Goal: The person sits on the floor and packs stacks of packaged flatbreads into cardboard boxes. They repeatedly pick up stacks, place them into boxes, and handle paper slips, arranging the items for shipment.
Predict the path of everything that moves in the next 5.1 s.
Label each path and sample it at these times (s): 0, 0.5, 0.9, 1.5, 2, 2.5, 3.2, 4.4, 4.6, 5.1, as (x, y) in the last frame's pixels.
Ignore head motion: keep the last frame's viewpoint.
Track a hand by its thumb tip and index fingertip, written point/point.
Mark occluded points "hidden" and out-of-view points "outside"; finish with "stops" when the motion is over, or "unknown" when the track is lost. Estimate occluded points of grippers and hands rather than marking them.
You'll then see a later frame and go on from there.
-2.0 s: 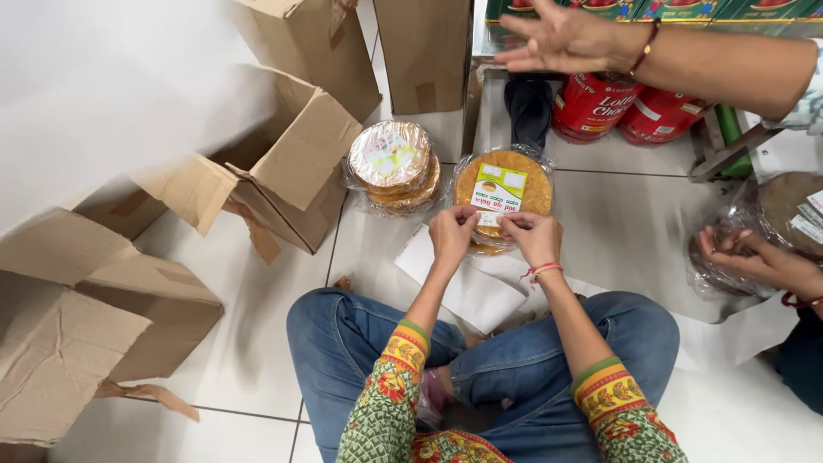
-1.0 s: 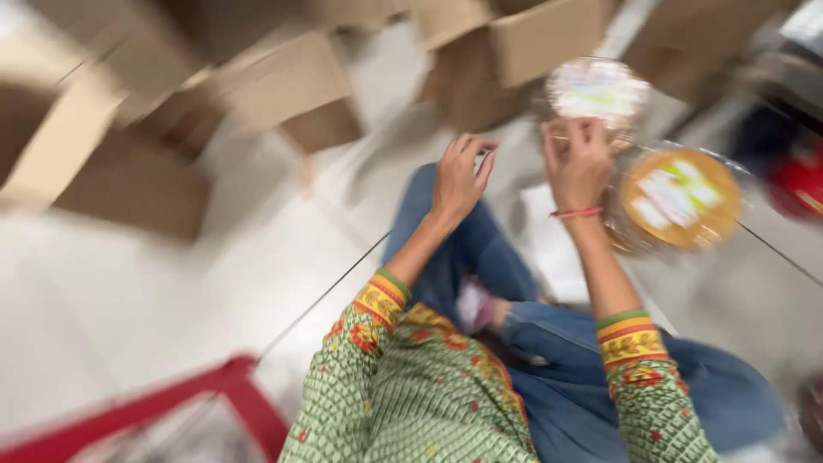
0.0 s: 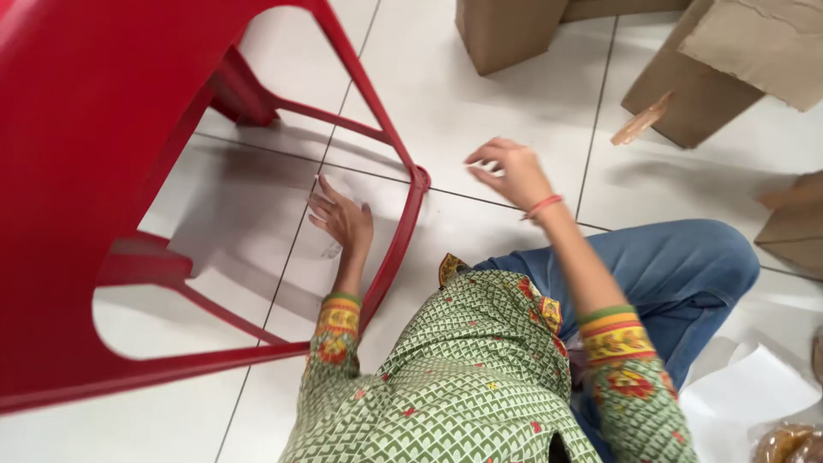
printed paper slip: (329, 237) (415, 165) (690, 193) outside outside outside outside hidden hidden hidden
wrapped round flatbread pack: (797, 450) (797, 450) (797, 450) (797, 450) (797, 450) (797, 450) (797, 450) outside outside outside
long white label backing sheet: (746, 401) (746, 401) (746, 401) (746, 401) (746, 401) (746, 401) (746, 401) (746, 401) (746, 401) (720, 436)
left hand: (364, 195)/(334, 173) (410, 189)/(414, 190) (666, 169)/(670, 144) outside outside outside outside outside (802, 431)/outside (731, 384)/(736, 344)
right hand: (475, 162)/(474, 158) (447, 190)/(443, 148) (716, 209)/(739, 196) outside outside outside outside outside outside outside

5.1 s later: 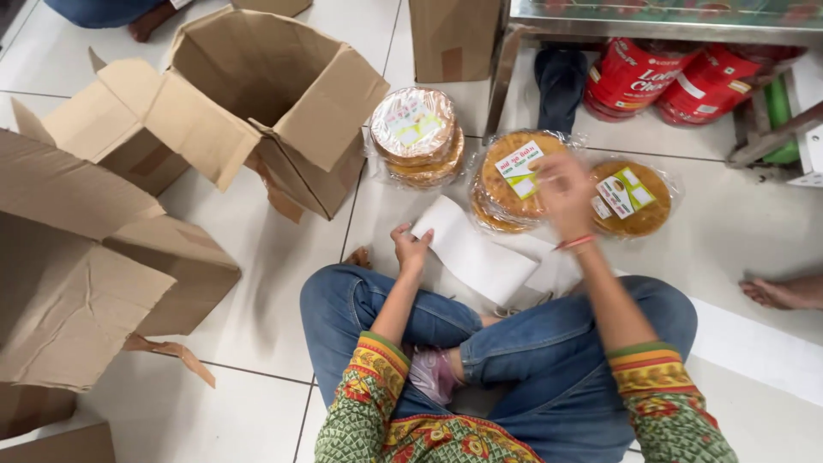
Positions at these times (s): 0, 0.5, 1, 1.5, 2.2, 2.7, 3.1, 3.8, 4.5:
long white label backing sheet: (473, 251) (470, 262) (459, 260) (467, 268) (464, 262) (462, 257) (464, 256) (444, 244) (444, 244)
small white sticker: hidden hidden hidden (442, 222) (457, 216) (461, 212) (518, 197) (495, 162) (480, 138)
left hand: (434, 230)/(403, 222) (443, 245)/(422, 214) (434, 234)/(416, 214) (443, 241)/(420, 210) (443, 241)/(425, 214) (445, 239)/(432, 214) (437, 241)/(429, 216) (485, 171)/(486, 167) (471, 143)/(479, 145)
right hand: (558, 170)/(555, 159) (458, 229)/(457, 202) (456, 235)/(450, 217) (454, 237)/(449, 230) (476, 215)/(476, 208) (470, 213)/(475, 208) (516, 195)/(516, 192) (519, 147)/(504, 158) (498, 131)/(494, 132)

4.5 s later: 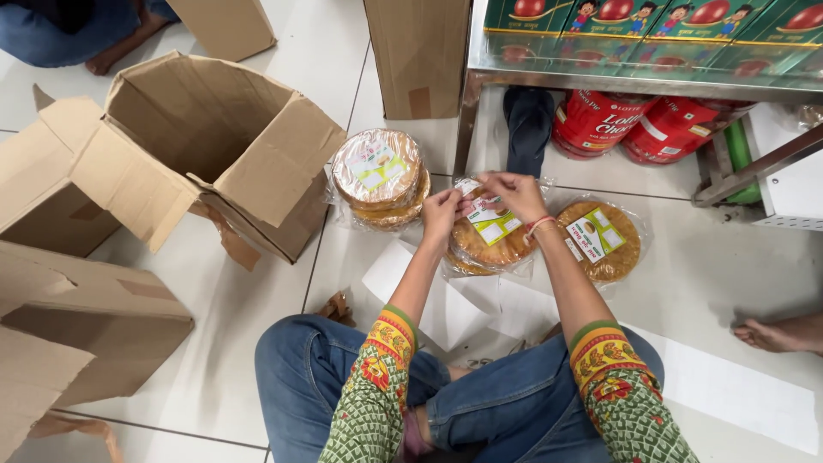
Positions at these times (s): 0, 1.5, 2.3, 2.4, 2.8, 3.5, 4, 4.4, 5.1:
wrapped round flatbread pack: (492, 224) (492, 224) (487, 225) (487, 226) (493, 218) (510, 227) (602, 227) (601, 238) (601, 238)
long white label backing sheet: (431, 293) (431, 293) (431, 293) (431, 293) (431, 293) (431, 293) (431, 293) (431, 293) (454, 303)
small white sticker: (467, 188) (464, 200) (468, 198) (467, 198) (466, 189) (476, 199) (572, 197) (589, 207) (589, 207)
left hand: (458, 193)/(466, 194) (460, 201)/(455, 201) (461, 207)/(438, 209) (460, 207)/(441, 211) (456, 216)/(446, 227) (488, 195)/(470, 203) (485, 199)/(488, 215) (376, 258)/(356, 247) (425, 288)/(401, 262)
right hand: (484, 182)/(480, 182) (471, 195)/(476, 192) (483, 192)/(506, 187) (484, 193)/(506, 187) (514, 194)/(537, 196) (527, 200)/(541, 184) (629, 210)/(637, 211) (614, 220)/(639, 221) (443, 265)/(447, 240)

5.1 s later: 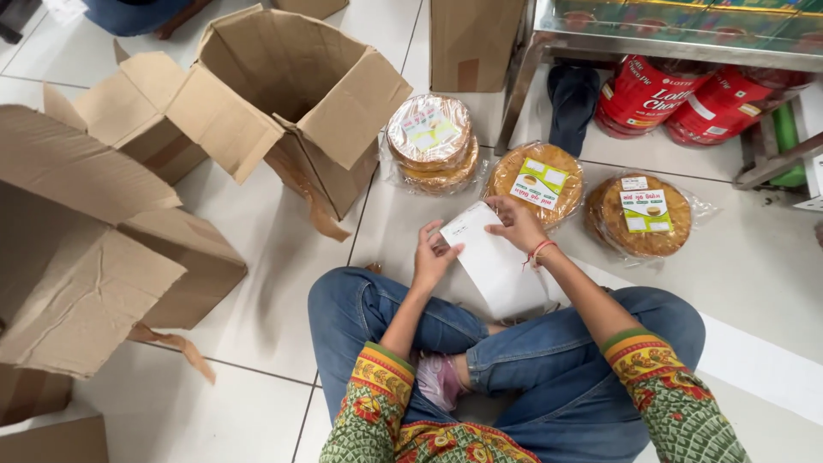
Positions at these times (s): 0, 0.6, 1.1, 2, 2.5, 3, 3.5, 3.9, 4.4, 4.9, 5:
wrapped round flatbread pack: (538, 184) (538, 184) (538, 184) (538, 184) (538, 184) (538, 184) (538, 184) (546, 176) (545, 178) (600, 150) (641, 150)
long white label backing sheet: (494, 261) (502, 260) (500, 258) (470, 237) stops
small white sticker: hidden (470, 218) (468, 214) (472, 202) (520, 193) (534, 192) (535, 192) (535, 195) (533, 196) (580, 158) (623, 145)
left hand: (462, 251)/(440, 225) (472, 249)/(457, 215) (472, 246)/(454, 213) (467, 221)/(473, 220) (508, 199)/(507, 201) (521, 192)/(516, 192) (522, 193)/(515, 193) (523, 197)/(501, 189) (514, 196)/(493, 182) (556, 151)/(547, 142) (567, 139)/(552, 123)
right hand: (482, 229)/(488, 206) (488, 246)/(477, 237) (484, 249)/(476, 236) (487, 228)/(487, 214) (530, 204)/(532, 199) (536, 207)/(537, 206) (536, 208)/(537, 208) (533, 208)/(547, 215) (559, 191)/(585, 200) (627, 170)/(631, 180) (659, 178)/(658, 181)

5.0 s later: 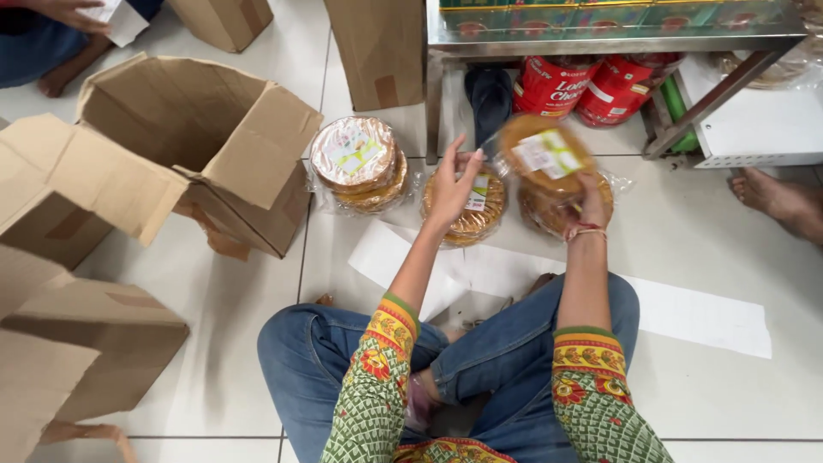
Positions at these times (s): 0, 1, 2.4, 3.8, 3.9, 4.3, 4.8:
wrapped round flatbread pack: (545, 156) (581, 195) stops
long white label backing sheet: (408, 270) (407, 283) (405, 289) (399, 279) stops
small white sticker: (527, 156) (585, 169) stops
small white sticker: hidden hidden (349, 276) (351, 276) (360, 274) (364, 276) (423, 234)
left hand: (473, 160)/(458, 143) (402, 279)/(372, 248) (389, 267)/(374, 249) (378, 251)/(379, 256) (380, 253)/(394, 258) (391, 257)/(394, 254) (429, 226)/(428, 219)
right hand: (570, 174)/(570, 174) (409, 247)/(416, 235) (398, 264)/(395, 258) (405, 265)/(400, 255) (402, 269)/(394, 259) (407, 249)/(407, 229) (448, 226)/(450, 225)

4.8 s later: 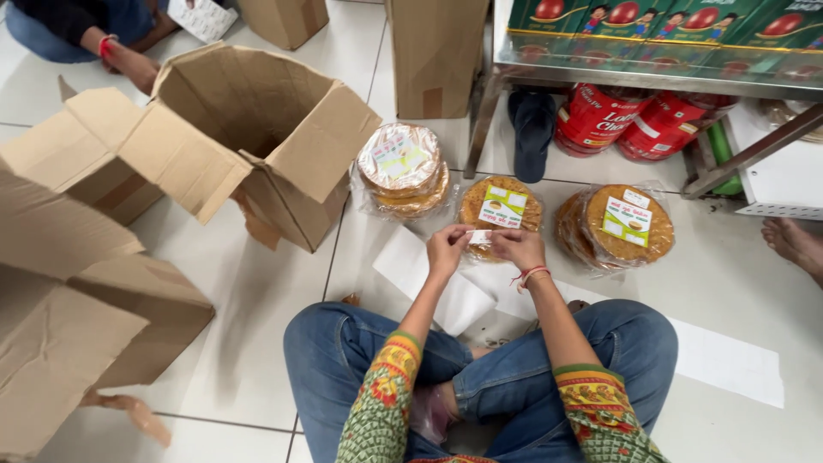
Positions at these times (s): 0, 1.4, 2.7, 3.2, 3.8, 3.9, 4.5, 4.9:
wrapped round flatbread pack: (502, 212) (500, 208) (635, 212) stops
long white label backing sheet: (435, 280) (435, 280) (434, 278) (463, 285) (470, 284) (472, 282) (462, 286) (464, 289)
small white sticker: (480, 237) (497, 229) (614, 191) stops
left hand: (469, 235)/(469, 228) (477, 229)/(455, 211) (402, 261)/(374, 253) (445, 271)/(433, 244) (436, 257)/(426, 244) (438, 258)/(428, 242) (437, 265)/(417, 244) (435, 267)/(419, 243)
right hand: (488, 237)/(489, 237) (522, 219)/(533, 227) (485, 217)/(478, 213) (455, 246)/(455, 240) (451, 269)/(449, 253) (450, 266)/(448, 252) (449, 268)/(439, 258) (443, 273)/(438, 258)

